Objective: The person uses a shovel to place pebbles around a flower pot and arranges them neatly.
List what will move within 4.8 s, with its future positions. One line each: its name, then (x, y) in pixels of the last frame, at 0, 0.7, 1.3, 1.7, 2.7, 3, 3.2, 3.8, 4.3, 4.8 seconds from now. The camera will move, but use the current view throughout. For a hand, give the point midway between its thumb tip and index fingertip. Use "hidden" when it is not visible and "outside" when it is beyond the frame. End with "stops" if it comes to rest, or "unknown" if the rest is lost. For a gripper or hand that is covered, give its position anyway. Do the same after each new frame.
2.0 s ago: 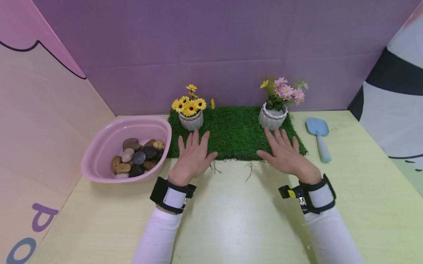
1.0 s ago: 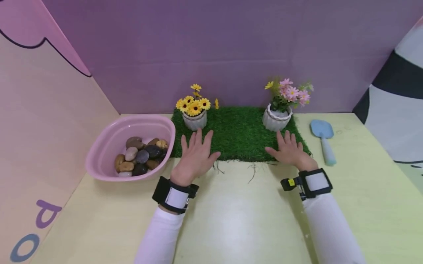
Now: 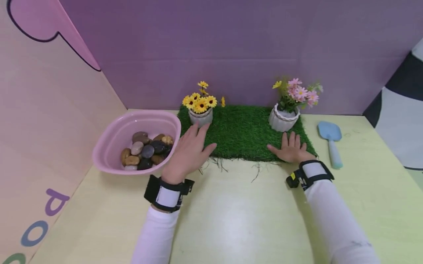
pink plastic basin of pebbles: (137, 142) (137, 142) (137, 142) (139, 142) (141, 149) (141, 151) (143, 153) (147, 160) (159, 168) (174, 170)
left hand: (212, 133) (174, 115) (135, 110) (125, 119) unknown

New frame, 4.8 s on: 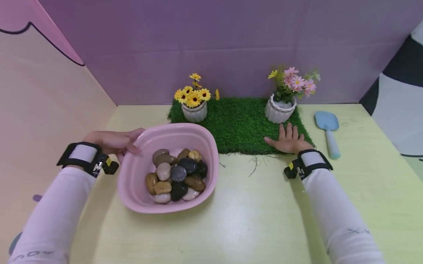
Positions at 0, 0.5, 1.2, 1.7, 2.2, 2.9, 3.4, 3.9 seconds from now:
pink plastic basin of pebbles: (169, 168) (181, 169) (198, 168) (206, 168) (215, 168) (226, 168) (235, 167) (244, 167)
left hand: (149, 145) (160, 143) (173, 140) (178, 138) (186, 139) (195, 139) (202, 139) (208, 139)

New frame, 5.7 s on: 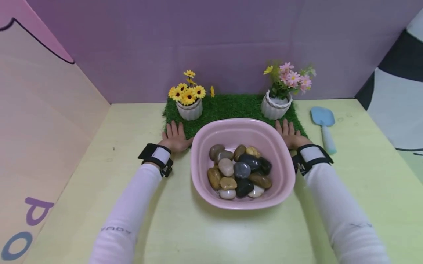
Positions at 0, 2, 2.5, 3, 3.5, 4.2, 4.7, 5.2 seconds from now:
small blue shovel: (325, 126) (325, 126) (324, 129) (324, 128) (323, 128) (326, 128) (332, 122) (339, 112)
right hand: (281, 140) (334, 121) (332, 122) (333, 120) (328, 119) (336, 118) (342, 114) (352, 105)

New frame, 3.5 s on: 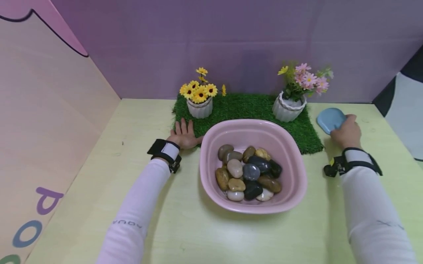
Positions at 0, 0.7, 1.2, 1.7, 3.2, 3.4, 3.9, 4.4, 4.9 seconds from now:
small blue shovel: (337, 133) (341, 133) (347, 127) (356, 117) (332, 84) (324, 85) (296, 93) (275, 102) (263, 110)
right hand: (343, 124) (351, 123) (358, 120) (370, 111) (338, 64) (329, 64) (299, 72) (275, 81) (263, 91)

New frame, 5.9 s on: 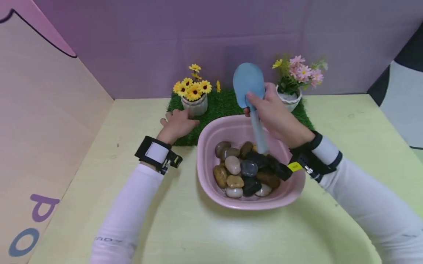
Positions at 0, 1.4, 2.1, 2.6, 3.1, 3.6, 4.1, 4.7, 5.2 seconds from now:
small blue shovel: (252, 107) (245, 103) (244, 100) (241, 99) (240, 103) (233, 96) (231, 98) stops
left hand: (198, 121) (246, 121) (255, 126) (251, 123) (241, 123) (233, 119) stops
right hand: (253, 88) (247, 82) (249, 80) (251, 81) (250, 84) (258, 94) (282, 84) (269, 121) (268, 129)

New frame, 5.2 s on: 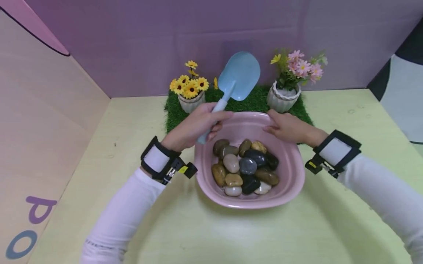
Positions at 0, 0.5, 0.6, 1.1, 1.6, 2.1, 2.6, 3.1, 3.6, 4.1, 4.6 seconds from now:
small blue shovel: (227, 95) (220, 96) (220, 100) (215, 105) (217, 114) (215, 123) (208, 136) (204, 139) (205, 141) (216, 148) (220, 150)
left hand: (231, 117) (225, 113) (223, 115) (218, 119) (214, 125) (206, 131) (205, 137) (196, 134) (197, 136) (207, 150) (215, 155)

